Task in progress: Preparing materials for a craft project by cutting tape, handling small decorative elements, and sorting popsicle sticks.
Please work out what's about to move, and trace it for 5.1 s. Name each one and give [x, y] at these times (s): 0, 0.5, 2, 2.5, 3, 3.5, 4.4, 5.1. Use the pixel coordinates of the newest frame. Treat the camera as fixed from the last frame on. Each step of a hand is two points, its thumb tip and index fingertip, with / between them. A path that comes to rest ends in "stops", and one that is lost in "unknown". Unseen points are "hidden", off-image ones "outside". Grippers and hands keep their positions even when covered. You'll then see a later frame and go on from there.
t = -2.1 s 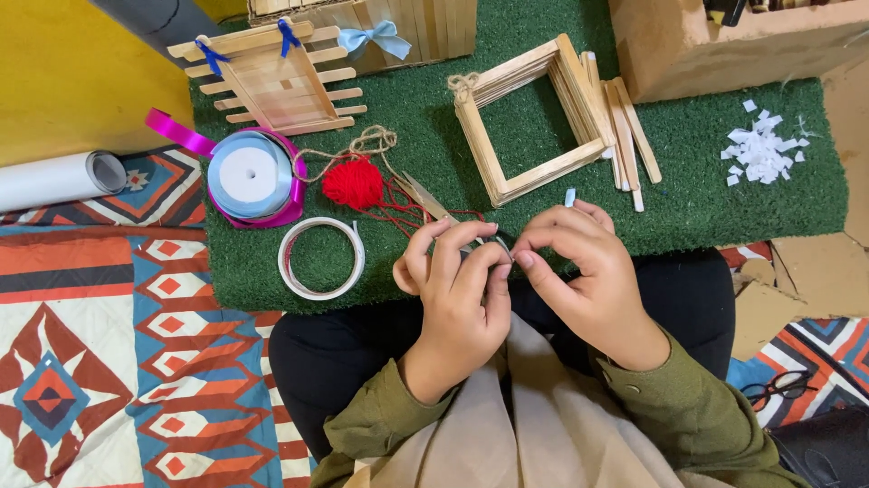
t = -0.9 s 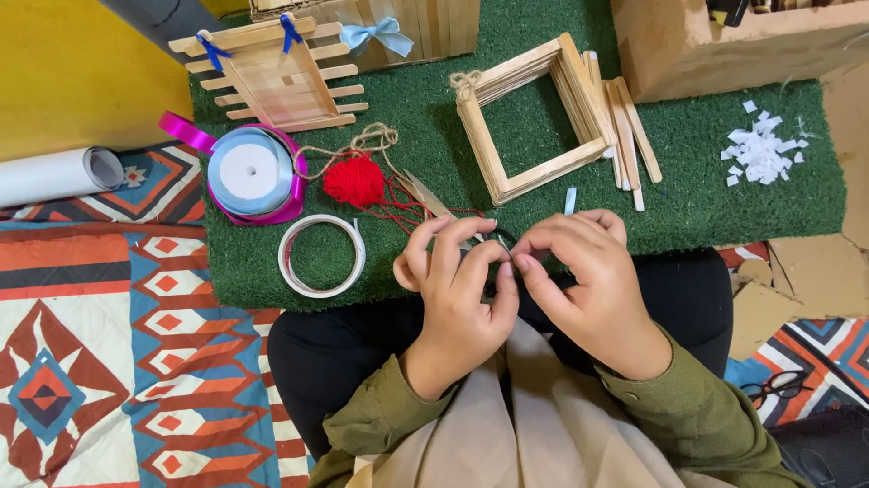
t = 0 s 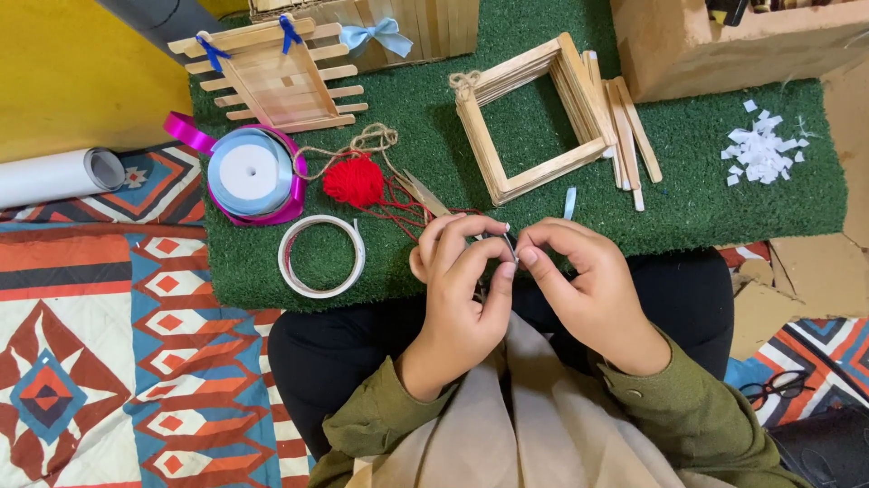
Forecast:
light blue ribbon strip: [511, 247] [515, 253] [497, 252] [497, 254] [494, 254] [497, 254] [497, 255] [513, 260]
right hand: [527, 243]/[518, 263] [526, 259]/[525, 259] [511, 251]/[508, 251] [509, 254]/[510, 249] [512, 254]/[510, 249] [514, 253]/[513, 250] [514, 251]/[512, 249] [581, 222]/[573, 226]

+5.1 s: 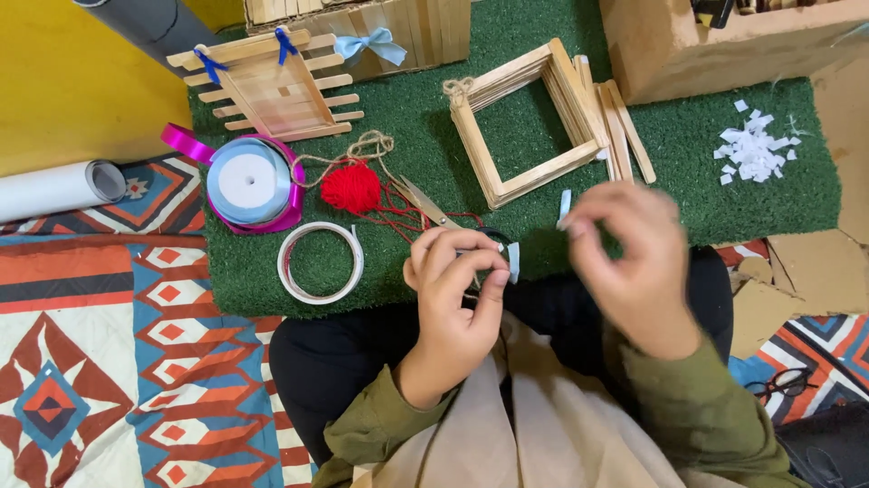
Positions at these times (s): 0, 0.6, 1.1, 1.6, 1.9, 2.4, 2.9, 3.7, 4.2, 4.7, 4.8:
light blue ribbon strip: [513, 260] [497, 242] [521, 259] [505, 256] [491, 261] [475, 250] [489, 255] [509, 273] [515, 278] [518, 286] [520, 285]
light blue ribbon strip: [565, 205] [565, 205] [565, 205] [565, 205] [565, 205] [565, 205] [559, 215] [514, 283] [511, 288] [516, 282] [528, 293]
left hand: [505, 267]/[507, 270] [491, 260]/[494, 252] [498, 268]/[510, 265] [471, 282]/[471, 239] [484, 265]/[484, 263] [467, 247]/[471, 246] [479, 250]/[483, 250] [506, 271]/[508, 277] [509, 273]/[511, 284] [513, 283]/[512, 286] [512, 283]/[511, 287]
right hand: [580, 221]/[572, 226] [781, 139]/[792, 131] [576, 272]/[559, 232] [534, 254]/[530, 248] [514, 264]/[515, 257] [589, 203]/[592, 206] [565, 228]/[570, 225] [535, 278]/[527, 265] stops

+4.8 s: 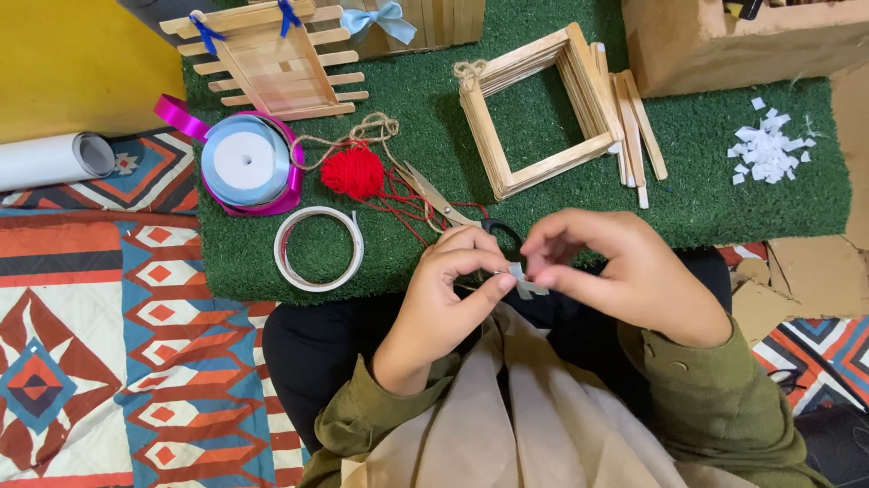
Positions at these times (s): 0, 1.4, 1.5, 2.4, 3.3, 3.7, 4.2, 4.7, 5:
light blue ribbon strip: [521, 278] [529, 262] [524, 268] [538, 282] [519, 249] [521, 244] [516, 238] [525, 259] [525, 253]
light blue ribbon strip: [530, 286] [519, 267] [514, 274] [539, 288] [520, 263] [512, 252] hidden hidden hidden
left hand: [514, 275]/[512, 279] [526, 276]/[530, 266] [530, 272]/[526, 266] [527, 269]/[533, 276] [513, 252]/[514, 240] [517, 258]/[510, 229] [520, 254]/[514, 237] [516, 261]/[504, 253] [517, 258]/[513, 234]
right hand: [536, 276]/[528, 255] [542, 263]/[540, 283] [531, 265]/[542, 284] [537, 246]/[539, 244] [526, 256]/[530, 253] [527, 252]/[527, 250] [522, 249]/[522, 247] [537, 253]/[527, 244] [526, 260]/[532, 257]

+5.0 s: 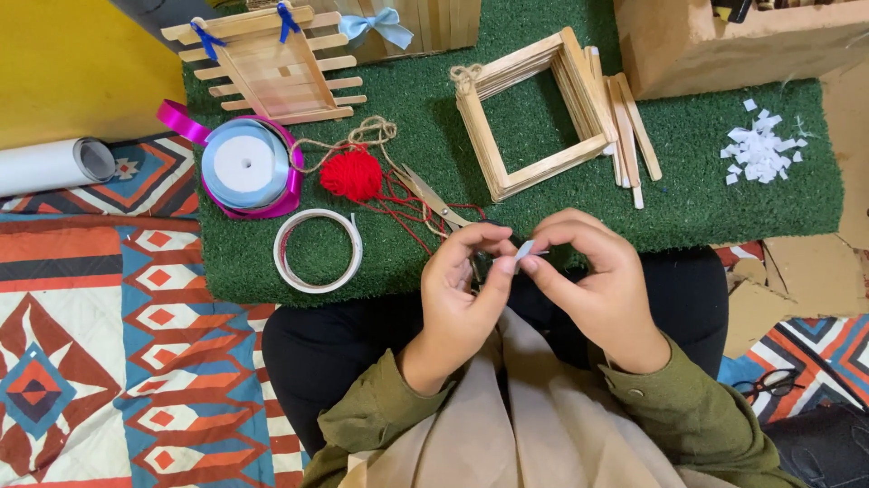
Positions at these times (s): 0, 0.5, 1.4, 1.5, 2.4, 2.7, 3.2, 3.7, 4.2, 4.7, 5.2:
light blue ribbon strip: [523, 252] [522, 258] [523, 245] [520, 243] [524, 249] [527, 246] [529, 253] [518, 269] [518, 252] stops
light blue ribbon strip: hidden hidden [512, 257] hidden hidden hidden [533, 254] hidden hidden hidden hidden
left hand: [515, 257]/[511, 233] [517, 256]/[520, 256] [509, 253]/[517, 250] [509, 254]/[519, 251] [515, 255]/[526, 257] [518, 256]/[529, 258] [519, 260]/[524, 260] [521, 264]/[521, 272] [513, 257]/[514, 263] [515, 259]/[518, 259] [525, 256]/[524, 264]
right hand: [524, 259]/[530, 256] [529, 259]/[528, 260] [522, 248]/[527, 245] [522, 248]/[524, 245] [531, 245]/[531, 256] [529, 249]/[535, 259] [530, 253]/[542, 243] [528, 272]/[529, 267] [525, 254]/[521, 257] [524, 253]/[522, 253] [532, 248]/[534, 255]

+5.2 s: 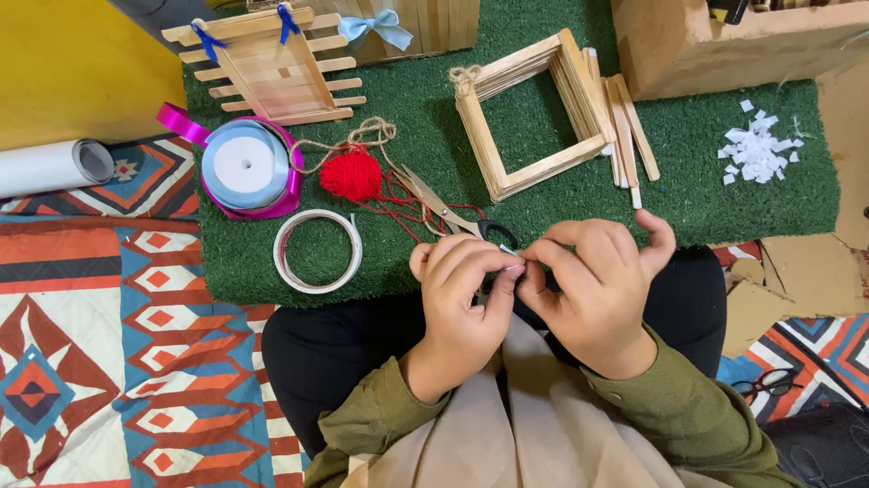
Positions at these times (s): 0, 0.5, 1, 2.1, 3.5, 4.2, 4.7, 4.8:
light blue ribbon strip: [509, 252] [520, 254] [544, 265] [540, 311] [587, 43] [648, 40] [670, 56] [666, 60]
light blue ribbon strip: hidden hidden [547, 267] [542, 312] [587, 43] [648, 40] [670, 56] [666, 60]
square popsicle stick frame: [532, 115] [532, 115] [532, 115] [532, 115] [534, 113] [557, 124] [549, 133] [545, 135]
left hand: [522, 255]/[522, 263] [526, 258]/[524, 263] [526, 277]/[526, 268] [516, 298]/[535, 321] [503, 187]/[511, 192] [514, 205]/[528, 209] [499, 211]/[494, 189] [510, 225]/[417, 156]
right hand: [530, 247]/[531, 255] [533, 253]/[532, 256] [642, 203]/[637, 204] [623, 211]/[622, 182] [604, 50]/[602, 46] [651, 42]/[661, 54] [669, 57]/[676, 73] [670, 59]/[677, 75]

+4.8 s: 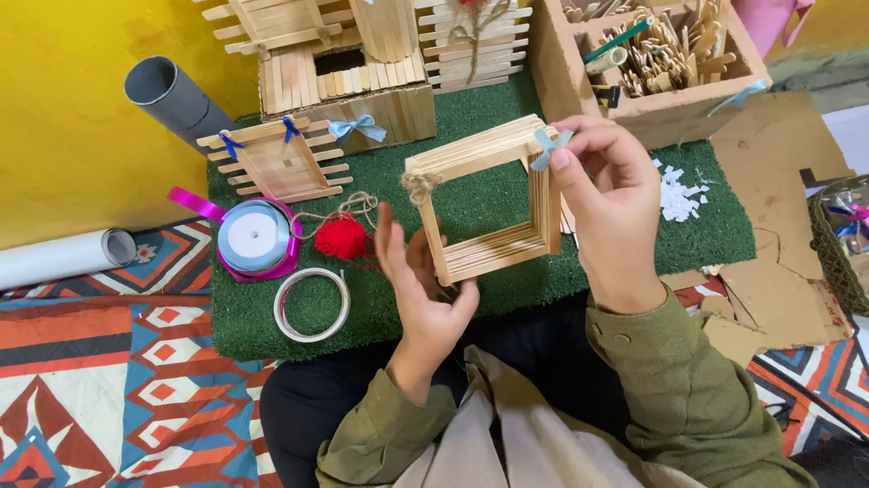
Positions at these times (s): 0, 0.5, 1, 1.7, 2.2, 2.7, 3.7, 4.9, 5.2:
light blue ribbon strip: [549, 148] [548, 158] [551, 167] [551, 179] [552, 175] [555, 187] [545, 188] [500, 136] [496, 144]
light blue ribbon strip: [549, 148] [548, 158] [548, 167] [548, 179] [548, 175] [551, 186] [543, 187] [500, 136] [493, 144]
square popsicle stick frame: [482, 199] [469, 211] [477, 212] [484, 215] [487, 215] [490, 223] [481, 220] [438, 192] [442, 193]
left hand: [474, 272]/[393, 220] [440, 271]/[395, 203] [441, 271]/[410, 203] [446, 272]/[417, 205] [448, 273]/[418, 205] [447, 278]/[423, 210] [441, 270]/[416, 204] [433, 259]/[377, 194] [435, 260]/[383, 193]
right hand: [550, 148]/[559, 156] [551, 160]/[562, 162] [569, 180]/[568, 158] [572, 186]/[571, 152] [566, 183]/[561, 162] [566, 195]/[539, 161] [562, 181]/[548, 140] [529, 130]/[495, 97] [507, 139]/[498, 127]

